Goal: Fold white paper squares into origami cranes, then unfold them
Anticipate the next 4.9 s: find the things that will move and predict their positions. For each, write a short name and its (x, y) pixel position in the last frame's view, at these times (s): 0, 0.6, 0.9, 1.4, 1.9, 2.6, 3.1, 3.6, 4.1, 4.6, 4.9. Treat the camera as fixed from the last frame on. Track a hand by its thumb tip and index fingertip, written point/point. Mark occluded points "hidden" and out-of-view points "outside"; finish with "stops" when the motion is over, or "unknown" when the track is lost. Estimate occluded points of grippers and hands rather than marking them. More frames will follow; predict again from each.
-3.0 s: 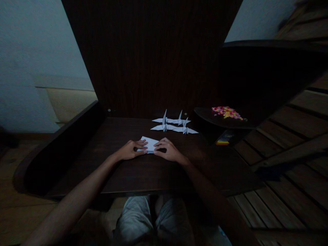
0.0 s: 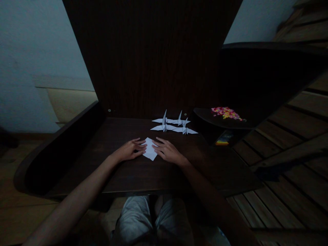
left hand: (145, 153)/(149, 150) (145, 155)/(148, 144) (145, 150)/(149, 139) (144, 156)/(147, 143) (145, 155)/(148, 141) (144, 154)/(152, 141) (142, 155)/(154, 143) (147, 152)/(154, 142) (146, 141)/(147, 139) (146, 146)/(147, 145) (144, 147)/(151, 143)
right hand: (155, 152)/(150, 148) (156, 151)/(153, 139) (156, 151)/(152, 150) (154, 158)/(152, 153) (155, 153)/(152, 152) (156, 144)/(157, 140) (158, 142)/(160, 138) (159, 141)/(159, 139) (156, 142)/(156, 138) (156, 146)/(154, 142) (156, 146)/(154, 136)

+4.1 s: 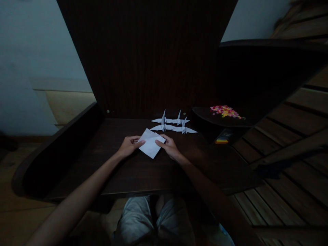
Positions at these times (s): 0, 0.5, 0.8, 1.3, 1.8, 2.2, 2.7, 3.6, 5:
white origami paper: (151, 143) (150, 150) (150, 151) (152, 153) (152, 153) (153, 147) (152, 147) (153, 149) (152, 152)
left hand: (146, 142)/(146, 140) (146, 146)/(146, 146) (143, 147)/(150, 144) (143, 152)/(151, 149) (143, 159)/(151, 149) (147, 153)/(150, 151) (147, 152)/(150, 150) (152, 157)/(155, 152) (149, 152)/(153, 145)
right hand: (156, 142)/(156, 139) (155, 146)/(154, 142) (156, 146)/(153, 136) (157, 147)/(151, 146) (159, 155)/(151, 144) (156, 158)/(151, 148) (156, 149)/(152, 143) (157, 146)/(156, 141) (157, 148)/(154, 145)

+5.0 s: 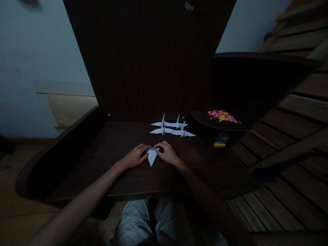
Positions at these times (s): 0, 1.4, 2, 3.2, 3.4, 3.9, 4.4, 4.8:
white origami paper: (152, 155) (152, 147) (147, 150) (149, 151) (150, 149) (150, 149) (149, 150) (149, 151)
left hand: (149, 154)/(153, 148) (146, 150)/(150, 141) (149, 159)/(149, 156) (144, 152)/(150, 148) (146, 152)/(149, 148) (148, 153)/(149, 147) (144, 152)/(148, 145) (141, 157)/(145, 151)
right hand: (157, 151)/(154, 148) (154, 147)/(157, 142) (153, 155)/(150, 154) (148, 157)/(150, 153) (153, 151)/(152, 148) (153, 149)/(153, 150) (156, 151)/(151, 144) (159, 153)/(155, 152)

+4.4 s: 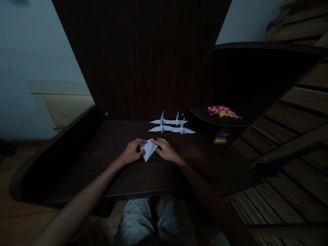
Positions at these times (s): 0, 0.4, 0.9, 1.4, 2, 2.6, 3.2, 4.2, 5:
white origami paper: (148, 149) (148, 150) (149, 149) (150, 149) (150, 150) (150, 149) (151, 150) (154, 147) (155, 148)
left hand: (143, 150)/(147, 143) (141, 156)/(144, 149) (143, 154)/(145, 150) (143, 154)/(145, 143) (143, 153)/(146, 148) (144, 152)/(146, 149) (142, 151)/(147, 140) stops
right hand: (156, 149)/(150, 142) (159, 152)/(155, 150) (155, 156)/(153, 148) (157, 154)/(153, 149) (158, 154)/(153, 148) (157, 153)/(153, 148) (154, 155)/(153, 146) (156, 146)/(157, 142) (154, 146)/(157, 141)

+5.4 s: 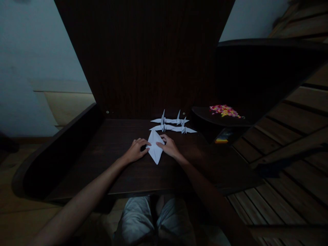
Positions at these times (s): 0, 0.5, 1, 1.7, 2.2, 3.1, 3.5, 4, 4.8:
white origami paper: (155, 146) (153, 145) (154, 147) (152, 149) (149, 149) (147, 144) (149, 149) stops
left hand: (149, 149)/(151, 147) (148, 149)/(150, 146) (148, 149)/(151, 146) (150, 151)/(152, 144) (147, 148)/(151, 146) (145, 142)/(146, 138) (146, 139)/(148, 141) (146, 145)/(145, 144) (144, 161)/(149, 147)
right hand: (158, 143)/(158, 138) (161, 145)/(159, 138) (157, 145)/(157, 139) (154, 148)/(149, 144) (156, 150)/(151, 147) (156, 144)/(160, 131) (152, 149)/(155, 136) (152, 150)/(153, 135) (156, 147)/(153, 148)

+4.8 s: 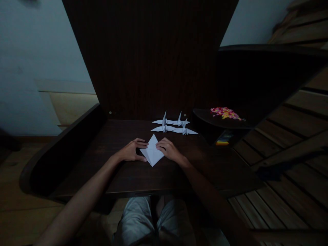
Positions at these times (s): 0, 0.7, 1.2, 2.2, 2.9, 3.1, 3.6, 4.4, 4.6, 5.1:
white origami paper: (152, 151) (153, 151) (153, 151) (154, 151) (157, 149) (158, 149) (159, 149) (160, 149) (161, 150) (161, 152)
left hand: (146, 162)/(150, 148) (145, 159)/(148, 150) (146, 153)/(148, 150) (148, 148)/(150, 143) (146, 150)/(151, 143) (148, 151)/(152, 144) (150, 150)/(153, 144) (152, 152)/(154, 137) stops
right hand: (157, 148)/(154, 149) (161, 158)/(154, 147) (159, 160)/(154, 147) (156, 146)/(156, 145) (158, 147)/(159, 143) (158, 147)/(159, 142) (156, 148)/(159, 141) (155, 143)/(161, 139) (156, 142)/(161, 143) (158, 141)/(161, 141)

